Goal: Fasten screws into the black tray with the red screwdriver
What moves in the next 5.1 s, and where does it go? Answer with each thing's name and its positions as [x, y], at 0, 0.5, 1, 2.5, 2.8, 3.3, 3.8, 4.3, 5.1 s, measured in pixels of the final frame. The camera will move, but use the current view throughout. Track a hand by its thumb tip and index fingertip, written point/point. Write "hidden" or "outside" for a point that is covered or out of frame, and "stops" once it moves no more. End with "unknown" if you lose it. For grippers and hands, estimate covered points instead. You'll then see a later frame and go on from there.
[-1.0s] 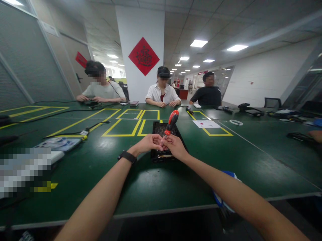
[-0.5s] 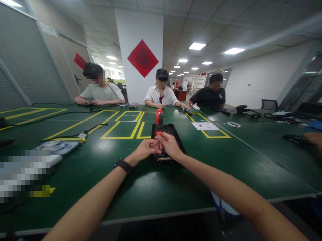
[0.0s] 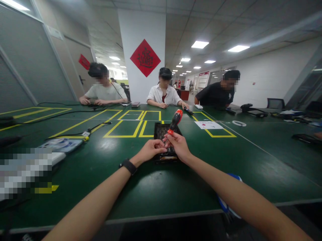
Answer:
right hand: [169, 136]/[166, 136] [167, 139]/[166, 137] stops

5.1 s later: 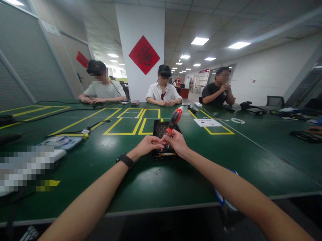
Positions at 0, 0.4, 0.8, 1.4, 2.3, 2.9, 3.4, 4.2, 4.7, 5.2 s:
left hand: [163, 148]/[164, 145] [163, 149]/[163, 147] [162, 146]/[164, 145] [164, 149]/[164, 148] [164, 149]/[162, 148] [164, 149]/[164, 146] [163, 145]/[164, 147] [163, 145]/[164, 149] [163, 145]/[164, 146] [160, 138]/[161, 140]
right hand: [165, 137]/[167, 135] [165, 137]/[165, 135] [165, 137]/[163, 133] [165, 138]/[166, 136] [166, 135]/[162, 133] [165, 137]/[164, 134] [168, 134]/[164, 132] [168, 133]/[164, 132] [166, 136]/[165, 134] [172, 129]/[171, 130]

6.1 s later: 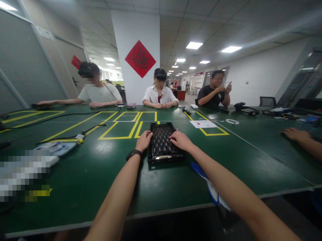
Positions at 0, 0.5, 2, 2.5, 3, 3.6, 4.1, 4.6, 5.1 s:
red and black screwdriver: [178, 131] [178, 131] [178, 131] [178, 131] [178, 131] [182, 133] [174, 120] [170, 121] [173, 121]
right hand: [172, 139]/[171, 139] [170, 145]/[168, 144] [166, 153]/[165, 152] [150, 161]/[138, 151] [146, 152]/[135, 139] [183, 137]/[184, 141] [172, 128]/[170, 131] [169, 132]/[165, 132] [171, 132]/[169, 134]

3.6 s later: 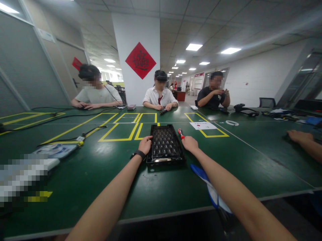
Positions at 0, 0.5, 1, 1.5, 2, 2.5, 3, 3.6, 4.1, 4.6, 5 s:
red and black screwdriver: [182, 136] [173, 124] [170, 125] [173, 125] [171, 126] stops
left hand: [150, 142]/[153, 137] [162, 142]/[163, 142] [169, 148]/[169, 149] [170, 147]/[168, 151] [169, 147]/[168, 151] [169, 150]/[167, 149] [169, 150]/[168, 148] stops
right hand: [183, 140]/[184, 143] [172, 131]/[170, 133] [169, 135]/[165, 135] [171, 135]/[169, 137] [170, 136]/[168, 137] [169, 137]/[166, 136] [168, 138]/[168, 137] [168, 138]/[166, 136] stops

